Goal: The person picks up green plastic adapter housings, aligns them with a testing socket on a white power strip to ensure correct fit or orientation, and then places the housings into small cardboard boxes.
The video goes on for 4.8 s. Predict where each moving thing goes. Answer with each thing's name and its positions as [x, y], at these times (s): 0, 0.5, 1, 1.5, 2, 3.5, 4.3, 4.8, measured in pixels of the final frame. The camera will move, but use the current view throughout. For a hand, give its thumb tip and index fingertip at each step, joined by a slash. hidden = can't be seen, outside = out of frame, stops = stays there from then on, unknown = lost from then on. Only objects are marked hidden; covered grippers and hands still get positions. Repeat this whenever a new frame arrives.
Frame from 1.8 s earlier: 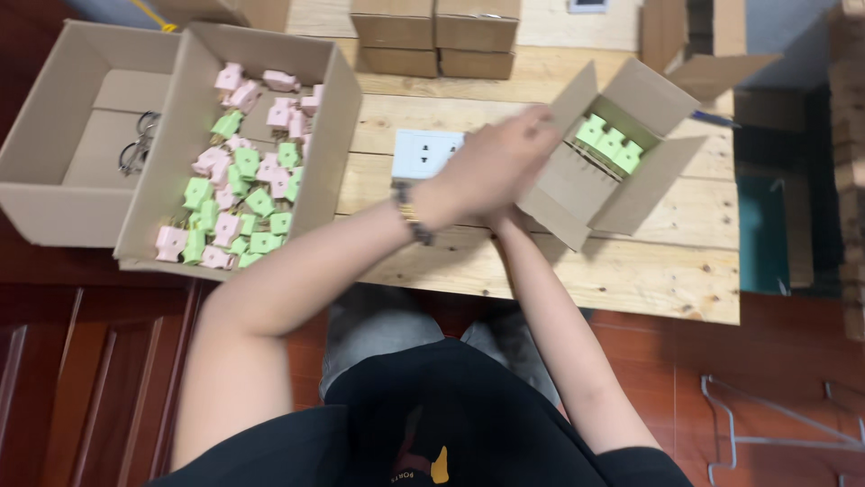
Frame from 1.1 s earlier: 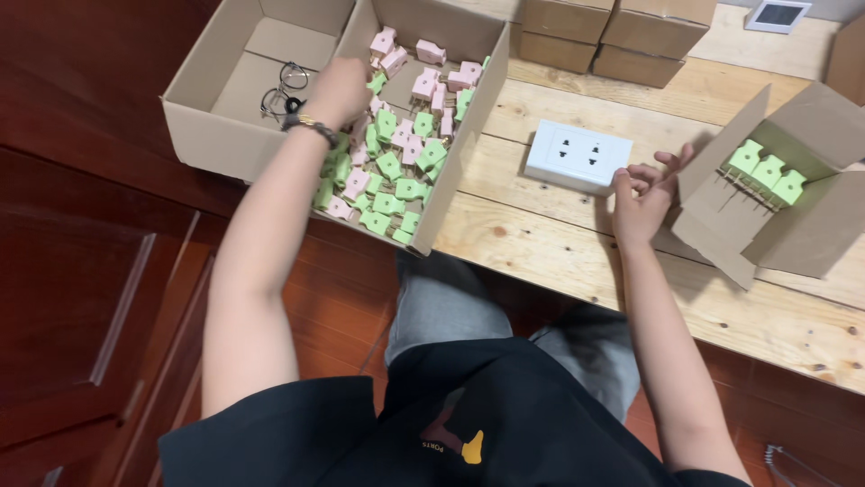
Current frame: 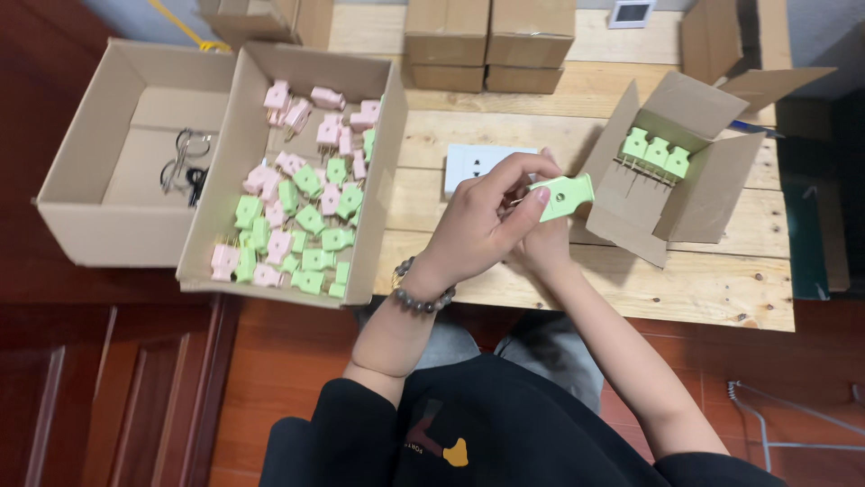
green plastic plug adapter: [562, 196] [570, 142] [568, 166] [560, 173] [560, 161] [541, 158] stops
left hand: [539, 190]/[553, 167] [553, 126]/[573, 115] [553, 176]/[565, 139] [549, 189]/[551, 153] [548, 171]/[557, 137] [545, 178]/[548, 137] [537, 171]/[547, 141] [538, 175]/[541, 138]
right hand: [515, 198]/[554, 155] [580, 185]/[617, 131] [576, 190]/[600, 161] [575, 195]/[575, 168] [569, 189]/[585, 162] [542, 177]/[533, 151] [538, 176]/[557, 146] [567, 185]/[557, 148]

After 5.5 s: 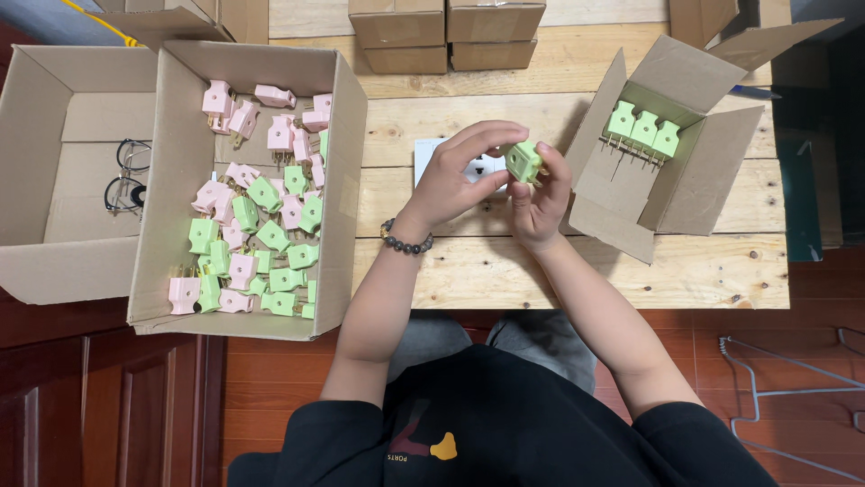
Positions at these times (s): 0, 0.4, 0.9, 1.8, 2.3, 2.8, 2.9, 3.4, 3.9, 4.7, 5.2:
green plastic plug adapter: [523, 161] [529, 168] [525, 172] [522, 171] [531, 161] [519, 151] [522, 145] [527, 161] [530, 169] [523, 158] [470, 109]
left hand: [517, 172]/[525, 135] [528, 191]/[527, 146] [524, 194]/[518, 156] [524, 194]/[524, 151] [530, 180]/[534, 139] [520, 172]/[518, 128] [516, 169]/[516, 128] [520, 171]/[524, 132] [526, 192]/[519, 145] [533, 183]/[524, 131] [479, 119]/[466, 86]
right hand: [525, 184]/[546, 146] [542, 192]/[550, 152] [540, 196]/[546, 155] [531, 199]/[542, 156] [538, 185]/[520, 144] [531, 195]/[542, 153] [530, 194]/[537, 153] [547, 186]/[563, 153] [557, 188]/[561, 158] [526, 187]/[520, 159] [482, 167]/[494, 140]

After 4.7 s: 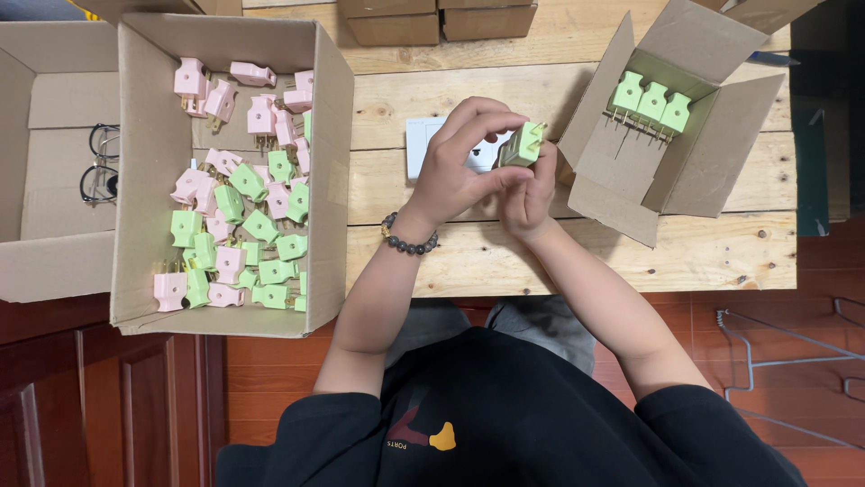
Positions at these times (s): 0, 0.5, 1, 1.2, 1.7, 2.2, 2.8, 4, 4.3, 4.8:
green plastic plug adapter: [522, 145] [464, 97] [591, 59] [476, 142] hidden hidden [441, 113] [442, 135] [443, 139] [442, 144]
left hand: [532, 174]/[523, 117] [473, 105]/[458, 66] [588, 58]/[538, 43] [467, 151]/[456, 126] [483, 113]/[487, 128] [463, 150]/[475, 125] [424, 114]/[453, 111] [455, 140]/[460, 138] [448, 160]/[441, 128] [446, 155]/[435, 113]
right hand: [525, 176]/[518, 144] [478, 155]/[490, 126] [462, 175]/[487, 112] [462, 174]/[483, 113] [464, 166]/[481, 110] [467, 165]/[473, 129] [461, 162]/[472, 115] [462, 155]/[472, 111] [463, 159]/[474, 113] [461, 167]/[473, 122]

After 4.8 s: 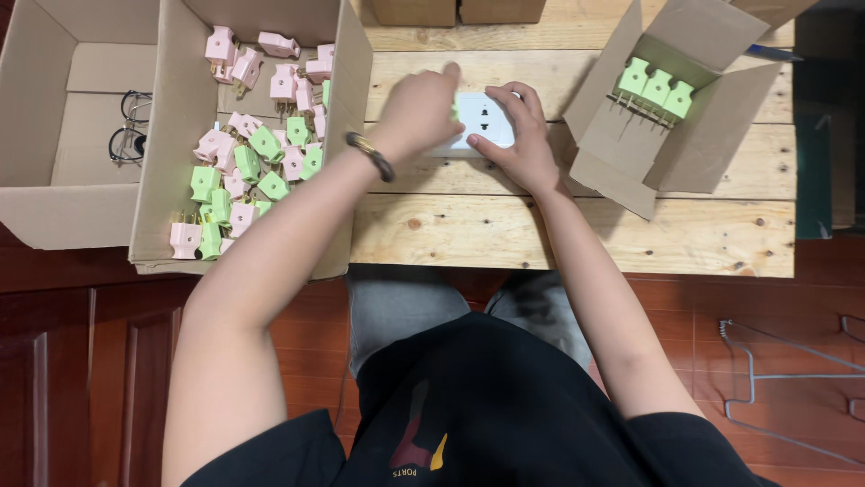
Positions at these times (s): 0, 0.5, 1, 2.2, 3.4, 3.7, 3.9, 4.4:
green plastic plug adapter: [454, 114] [537, 37] [644, 157] [638, 174] stops
green plastic plug adapter: [265, 143] [265, 143] [265, 143] hidden [501, 152] [484, 158] [494, 169] [501, 172]
left hand: [458, 126]/[450, 86] [552, 62]/[543, 17] [661, 156]/[658, 141] [369, 17]/[368, 7] [501, 170]/[501, 136] [481, 179]/[474, 144] [487, 186]/[485, 156] [484, 187]/[489, 157]
right hand: [471, 136]/[485, 93] [471, 129]/[485, 85] [464, 137]/[483, 91] [469, 138]/[480, 97] [477, 144]/[509, 91] [496, 193]/[522, 146] [507, 188]/[526, 152] [517, 189]/[533, 155]

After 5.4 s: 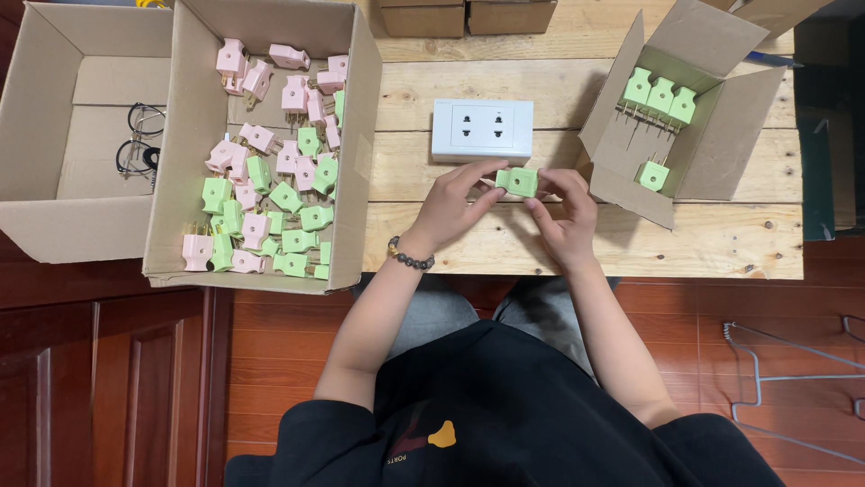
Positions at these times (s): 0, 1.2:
left hand: [501, 192]/[505, 162] [505, 206]/[519, 183]
right hand: [527, 197]/[540, 171] [509, 209]/[527, 177]

